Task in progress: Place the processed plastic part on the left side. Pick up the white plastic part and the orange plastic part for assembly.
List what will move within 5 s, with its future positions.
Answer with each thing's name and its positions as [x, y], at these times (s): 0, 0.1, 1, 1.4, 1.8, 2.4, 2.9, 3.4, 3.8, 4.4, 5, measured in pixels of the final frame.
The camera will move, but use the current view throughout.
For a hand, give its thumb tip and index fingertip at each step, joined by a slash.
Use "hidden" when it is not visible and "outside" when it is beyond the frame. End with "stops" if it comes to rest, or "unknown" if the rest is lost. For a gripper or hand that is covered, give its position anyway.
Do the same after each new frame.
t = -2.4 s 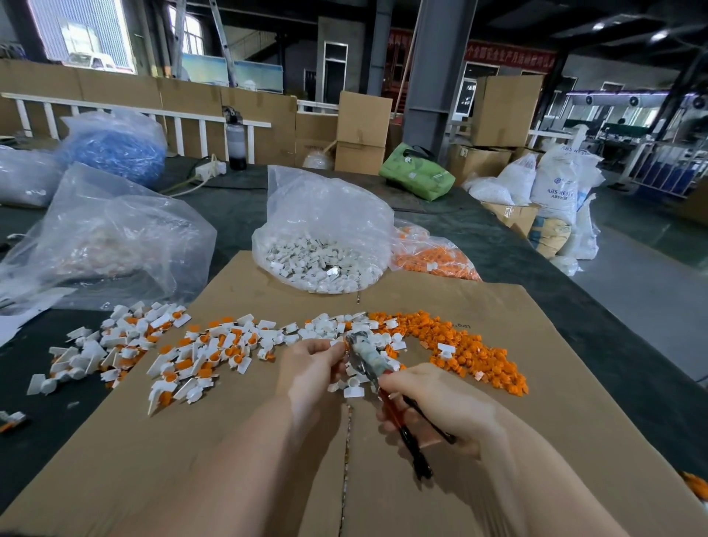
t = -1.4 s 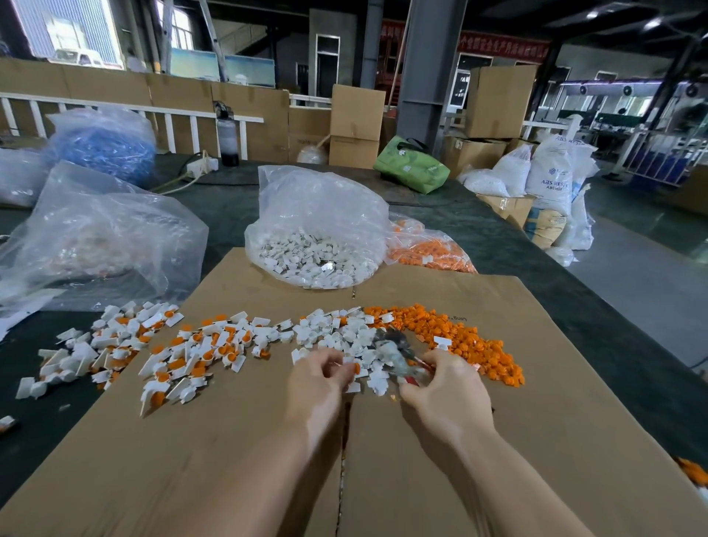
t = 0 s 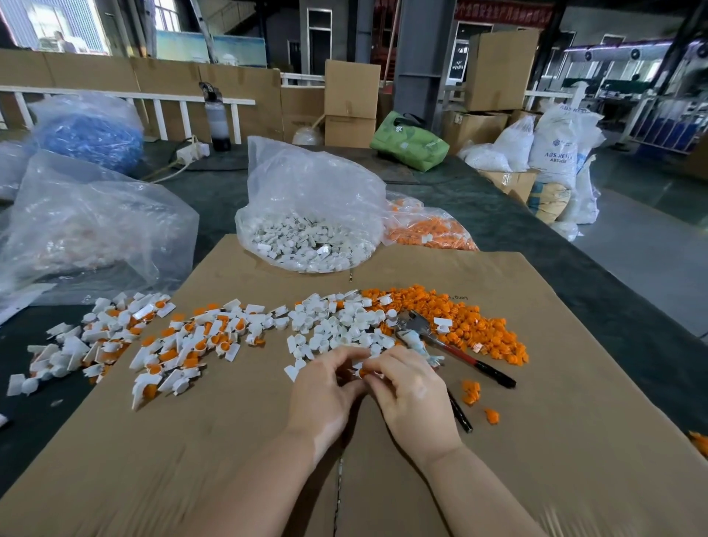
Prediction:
assembled white and orange plastic part: [360, 370] [360, 370] hidden hidden [254, 358] stops
white plastic part: hidden hidden hidden hidden [310, 356] [351, 361] [354, 362] [360, 366] [358, 362] stops
orange plastic part: hidden hidden hidden hidden hidden hidden [386, 356] hidden hidden hidden [373, 363]
left hand: [372, 378]/[378, 352] [372, 380]/[377, 354] [255, 350]/[264, 323] [308, 346]/[298, 344] [318, 355]/[316, 348] [359, 356]/[356, 330] [360, 353]/[362, 344] [365, 359]/[368, 352] [360, 360]/[361, 348] [358, 354]/[358, 352] [361, 358]/[363, 359]
right hand: [371, 378]/[365, 371] [371, 377]/[369, 377] [415, 379]/[403, 367] [420, 382]/[411, 360] [423, 369]/[408, 356] [400, 343]/[400, 334] [391, 366]/[394, 358] [378, 381]/[371, 373] [388, 364]/[375, 339] [382, 369]/[372, 356] [377, 368]/[375, 367]

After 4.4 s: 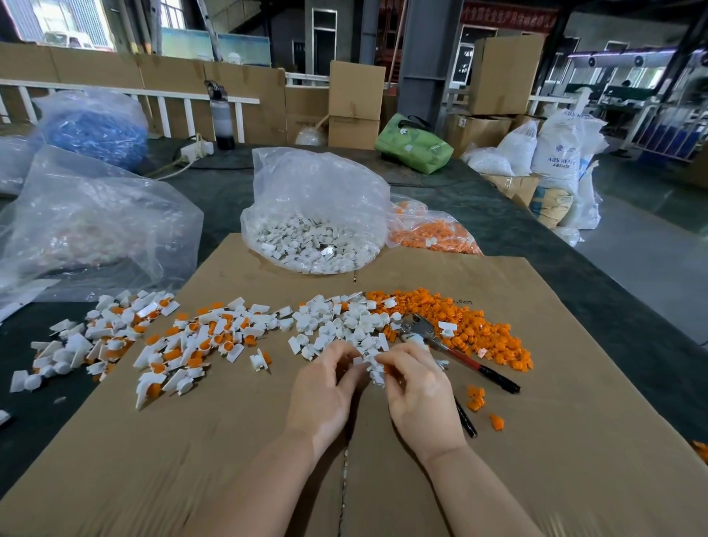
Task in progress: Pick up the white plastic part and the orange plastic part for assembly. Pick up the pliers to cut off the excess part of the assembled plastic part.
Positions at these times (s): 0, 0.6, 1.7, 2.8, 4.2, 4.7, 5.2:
red and black handled pliers: [445, 358] [445, 358] [445, 358] [424, 344] [395, 375] [392, 377] [389, 359]
white plastic part: [360, 361] [362, 363] [360, 363] [358, 360] [340, 326] [339, 324] [344, 328]
left hand: [363, 357]/[363, 355] [366, 361]/[369, 362] [358, 360]/[365, 358] [362, 357]/[361, 356] [344, 326]/[344, 330] [340, 326]/[340, 329] [344, 327]/[348, 332]
right hand: [386, 373]/[377, 360] [382, 372]/[380, 370] [367, 376]/[364, 352] [413, 354]/[426, 332] [394, 359]/[398, 379] [384, 351]/[391, 377] [373, 352]/[396, 376]

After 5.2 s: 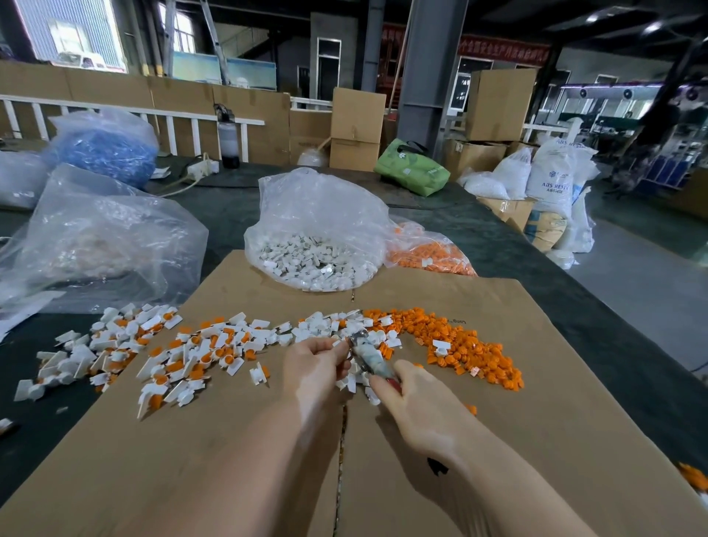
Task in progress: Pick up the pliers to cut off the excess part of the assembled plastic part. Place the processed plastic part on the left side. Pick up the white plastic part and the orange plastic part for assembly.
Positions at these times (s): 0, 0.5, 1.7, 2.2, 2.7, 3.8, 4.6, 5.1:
red and black handled pliers: [384, 374] [385, 374] [437, 376] stops
white plastic part: [342, 344] [330, 351] [360, 382] [358, 389] hidden hidden hidden hidden
orange plastic part: hidden [336, 351] [363, 388] [362, 386] hidden hidden hidden hidden
left hand: [342, 344]/[346, 348] [332, 350]/[336, 354] [365, 400]/[370, 365] [367, 387]/[371, 371] [264, 362]/[264, 350] [375, 378]/[378, 358] [378, 382]/[376, 368] [364, 369]/[366, 365]
right hand: [369, 368]/[391, 392] [378, 379]/[389, 398] [373, 393]/[370, 391] [367, 393]/[368, 391] [375, 392]/[375, 394] [453, 352]/[448, 350] [391, 375]/[385, 371] [379, 378]/[381, 384]

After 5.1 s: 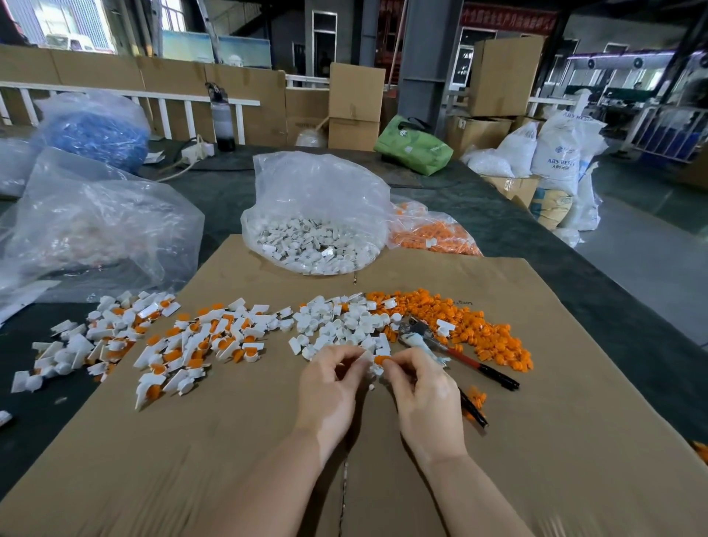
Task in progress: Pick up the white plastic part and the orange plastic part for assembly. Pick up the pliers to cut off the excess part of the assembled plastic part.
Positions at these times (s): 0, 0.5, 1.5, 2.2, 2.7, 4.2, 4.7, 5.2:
red and black handled pliers: [446, 358] [446, 358] [446, 358] [446, 358] [426, 347] [399, 392] [397, 375] [438, 362]
white plastic part: [367, 358] [367, 360] [362, 361] [362, 361] [359, 358] [345, 335] [345, 334] [350, 359]
orange plastic part: [381, 360] [378, 365] [374, 367] [373, 367] [370, 364] hidden hidden [355, 366]
left hand: [368, 353]/[370, 349] [365, 363]/[369, 358] [361, 366]/[375, 353] [367, 362]/[371, 353] [365, 362]/[366, 350] [350, 335]/[345, 325] [351, 334]/[346, 325] [344, 347]/[357, 337]
right hand: [384, 361]/[386, 367] [383, 367]/[392, 381] [376, 370]/[368, 349] [374, 370]/[367, 354] [418, 355]/[442, 333] [381, 385]/[396, 394] [382, 379]/[403, 387] [421, 360]/[452, 344]

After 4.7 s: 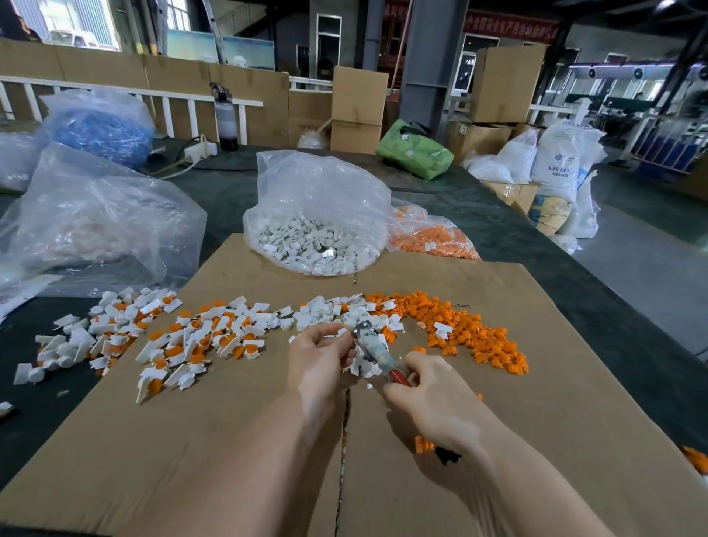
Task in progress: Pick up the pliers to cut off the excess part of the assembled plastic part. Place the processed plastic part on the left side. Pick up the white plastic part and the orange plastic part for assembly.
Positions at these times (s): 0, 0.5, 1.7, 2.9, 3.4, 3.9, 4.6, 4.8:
red and black handled pliers: [395, 374] [436, 363] [443, 364] stops
white plastic part: [344, 333] [349, 358] [361, 370] [362, 370] [361, 379] [357, 364] [286, 355] [268, 352]
orange plastic part: hidden [353, 365] hidden [364, 376] [360, 374] [357, 371] [311, 358] [299, 354]
left hand: [350, 334]/[346, 325] [343, 347]/[356, 337] [373, 380]/[373, 353] [372, 378]/[367, 355] [376, 389]/[376, 370] [363, 376]/[365, 351] [295, 350]/[291, 325] [339, 348]/[336, 334]
right hand: [380, 378]/[400, 387] [419, 361]/[449, 346] [370, 383]/[368, 382] [374, 376]/[370, 371] [374, 381]/[364, 384] [396, 373]/[382, 362] [411, 419]/[401, 408] [393, 373]/[386, 373]

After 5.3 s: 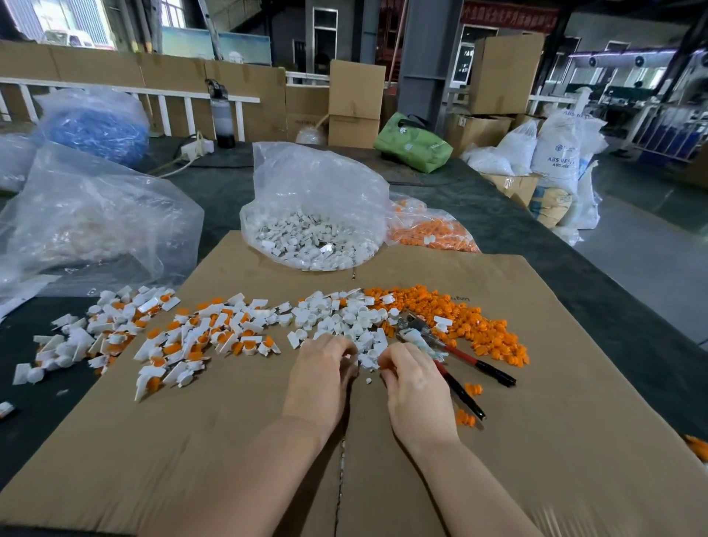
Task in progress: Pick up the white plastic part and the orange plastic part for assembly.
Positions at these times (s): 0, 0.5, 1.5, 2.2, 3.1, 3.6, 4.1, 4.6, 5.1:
white plastic part: [343, 353] [357, 355] [361, 361] [363, 361] [363, 355] [366, 352] [369, 337] [365, 344] [365, 345]
orange plastic part: hidden [381, 365] [371, 366] [371, 368] [372, 362] [375, 358] [375, 343] [373, 347] [372, 349]
left hand: [351, 354]/[359, 343] [364, 353]/[368, 348] [360, 364]/[364, 355] [360, 364]/[365, 355] [361, 355]/[366, 352] [365, 352]/[369, 347] [365, 341]/[371, 331] [366, 346]/[372, 334] [368, 344]/[372, 339]
right hand: [390, 368]/[380, 366] [387, 363]/[381, 361] [372, 365]/[383, 375] [372, 366]/[381, 376] [380, 362]/[379, 365] [384, 356]/[380, 358] [376, 345]/[369, 328] [372, 352]/[364, 330] [370, 355]/[363, 335]

